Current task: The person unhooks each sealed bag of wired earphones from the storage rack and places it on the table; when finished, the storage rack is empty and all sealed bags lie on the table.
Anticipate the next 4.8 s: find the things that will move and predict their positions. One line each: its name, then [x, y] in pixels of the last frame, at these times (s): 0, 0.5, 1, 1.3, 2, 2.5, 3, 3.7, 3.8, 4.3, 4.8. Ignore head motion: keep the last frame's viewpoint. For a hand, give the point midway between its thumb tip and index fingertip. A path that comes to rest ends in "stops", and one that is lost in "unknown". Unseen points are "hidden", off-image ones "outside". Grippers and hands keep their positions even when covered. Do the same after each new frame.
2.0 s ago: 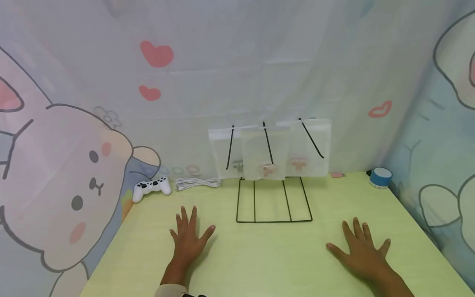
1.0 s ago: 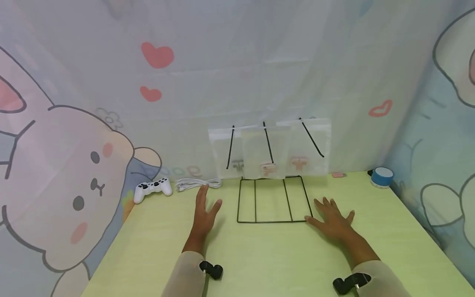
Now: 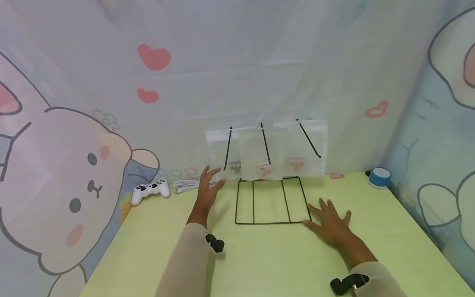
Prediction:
sealed bag with gray earphones: [225, 155] [227, 159] [229, 161] [229, 161] [228, 166] [227, 173] [225, 181] [224, 190] [225, 191] [225, 202] [225, 208]
left hand: [222, 173] [230, 173] [234, 173] [231, 174] [226, 178] [225, 183] [221, 191] [220, 201] [220, 202] [219, 212] [217, 219]

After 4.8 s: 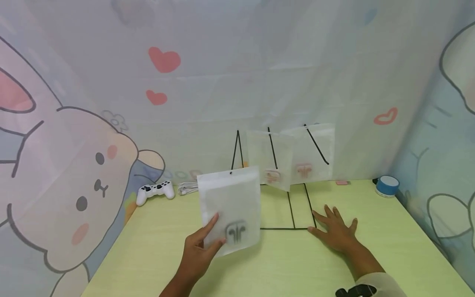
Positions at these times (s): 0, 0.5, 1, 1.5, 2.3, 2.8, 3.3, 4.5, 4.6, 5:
sealed bag with gray earphones: [230, 211] [233, 213] [231, 219] [220, 220] [215, 217] [214, 219] stops
left hand: [221, 222] [222, 224] [218, 222] [207, 220] [203, 215] [205, 217] [205, 218] [205, 219] [205, 218] [211, 210]

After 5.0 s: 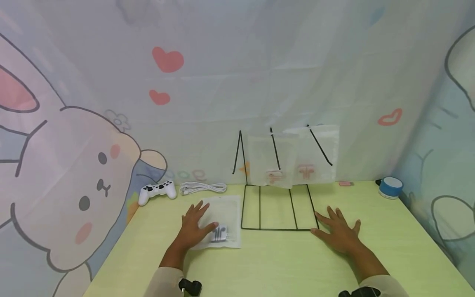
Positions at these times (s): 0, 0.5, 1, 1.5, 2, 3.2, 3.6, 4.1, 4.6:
sealed bag with pink earphones: [272, 161] [272, 161] [272, 161] [272, 161] [272, 161] [271, 166] [271, 169] [272, 175] [274, 180]
left hand: [213, 210] [227, 203] [238, 189] [245, 179] [256, 173] [269, 175] [267, 177] [265, 180] [266, 185]

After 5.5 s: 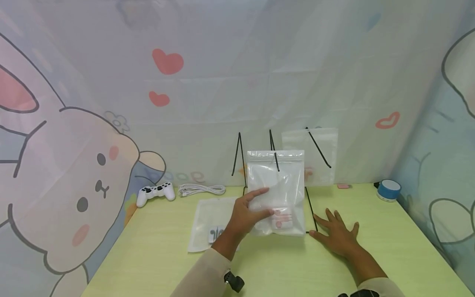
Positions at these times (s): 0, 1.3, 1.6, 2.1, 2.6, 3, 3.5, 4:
sealed bag with pink earphones: [275, 193] [277, 205] [277, 208] [277, 211] [277, 216] [272, 219] [258, 219] [237, 218]
left hand: [267, 197] [267, 208] [267, 211] [267, 216] [266, 220] [262, 221] [249, 217] [229, 216]

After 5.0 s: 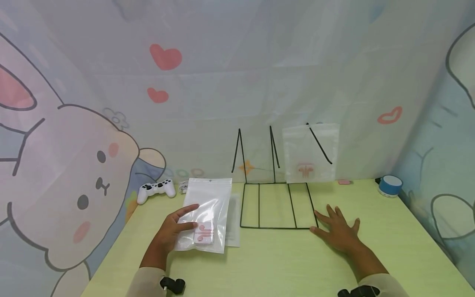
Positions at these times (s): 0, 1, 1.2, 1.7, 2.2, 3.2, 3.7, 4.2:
sealed bag with pink earphones: [205, 214] [182, 217] [179, 218] [173, 223] stops
left hand: [200, 212] [179, 212] [176, 212] [171, 216] [169, 216] [168, 217] [168, 218] [174, 211]

